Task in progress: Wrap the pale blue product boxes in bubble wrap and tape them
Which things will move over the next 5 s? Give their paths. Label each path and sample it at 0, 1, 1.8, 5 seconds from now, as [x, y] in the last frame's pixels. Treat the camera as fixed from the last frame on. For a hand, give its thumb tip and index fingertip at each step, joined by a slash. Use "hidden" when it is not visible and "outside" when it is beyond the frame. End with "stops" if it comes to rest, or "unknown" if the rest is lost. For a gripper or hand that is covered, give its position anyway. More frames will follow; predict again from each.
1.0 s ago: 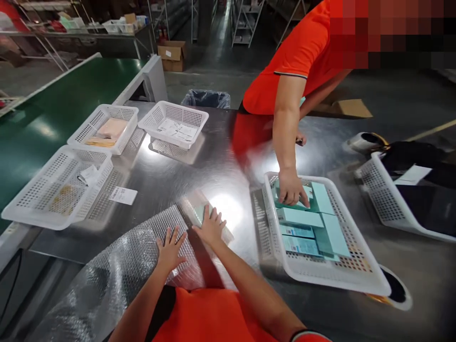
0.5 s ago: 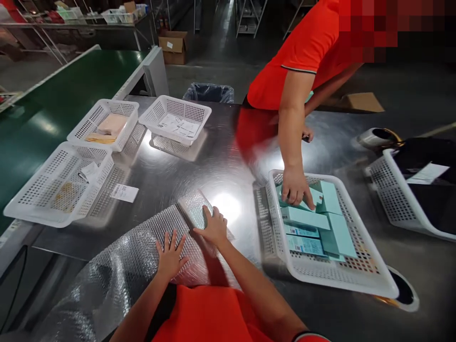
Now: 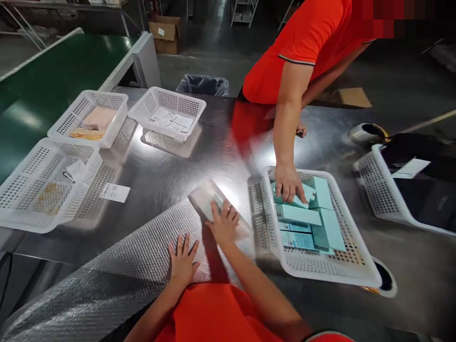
pale blue box in bubble wrap: [218, 209] [196, 227] [208, 209] [236, 218]
long bubble wrap sheet: [132, 271] [122, 279] [137, 265] hidden
left hand: [197, 257]/[199, 240] [181, 265]/[185, 250] [190, 267]/[194, 250] unknown
right hand: [210, 219]/[214, 201] [189, 238]/[188, 218] [201, 222]/[205, 199] [292, 228]/[292, 213]

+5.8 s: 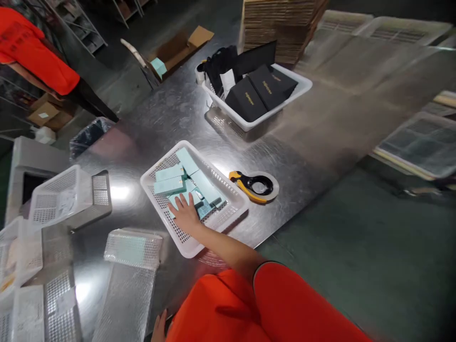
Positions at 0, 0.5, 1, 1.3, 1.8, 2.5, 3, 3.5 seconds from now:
pale blue box in bubble wrap: [134, 249] [123, 257] [135, 246] [136, 247] [136, 248] [129, 255] [124, 291] [130, 267]
long bubble wrap sheet: hidden [110, 333] [118, 338] [114, 336] outside outside outside outside
right hand: [174, 217]/[169, 203] [144, 257]/[137, 242] [140, 260]/[129, 244] [139, 256]/[130, 243] [138, 258]/[130, 243] [134, 265]/[133, 245] [124, 317]/[121, 309] [138, 281]/[125, 263]

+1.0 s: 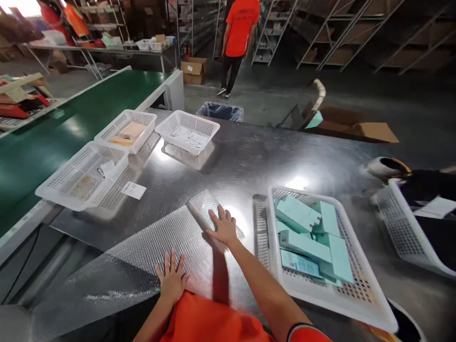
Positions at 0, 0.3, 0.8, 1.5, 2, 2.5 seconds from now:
pale blue box in bubble wrap: [213, 218] [213, 219] [213, 220] [207, 219] [184, 237] [198, 227]
long bubble wrap sheet: [146, 256] [146, 253] [143, 258] [140, 257] [118, 266] [132, 265]
left hand: [183, 271]/[183, 255] [184, 267]/[185, 250] [182, 269]/[185, 252] [194, 261]/[197, 248] [172, 270]/[178, 256] [195, 280]/[197, 261]
right hand: [208, 231]/[210, 211] [210, 227]/[211, 211] [208, 228]/[210, 211] [207, 230]/[217, 217] [175, 255]/[172, 245] [196, 243]/[197, 219]

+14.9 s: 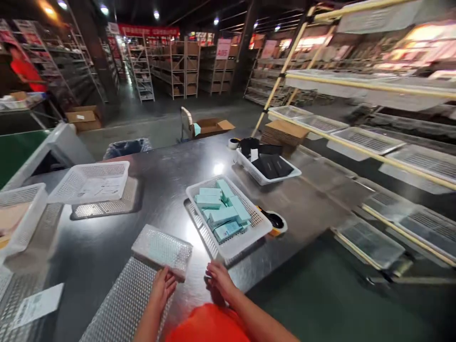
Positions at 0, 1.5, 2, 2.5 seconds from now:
long bubble wrap sheet: [125, 304] [125, 304] outside outside
white basket of pale blue boxes: [228, 216] [228, 216] [228, 216] [223, 184]
right hand: [208, 264]/[211, 265] [270, 230]/[272, 227] unknown

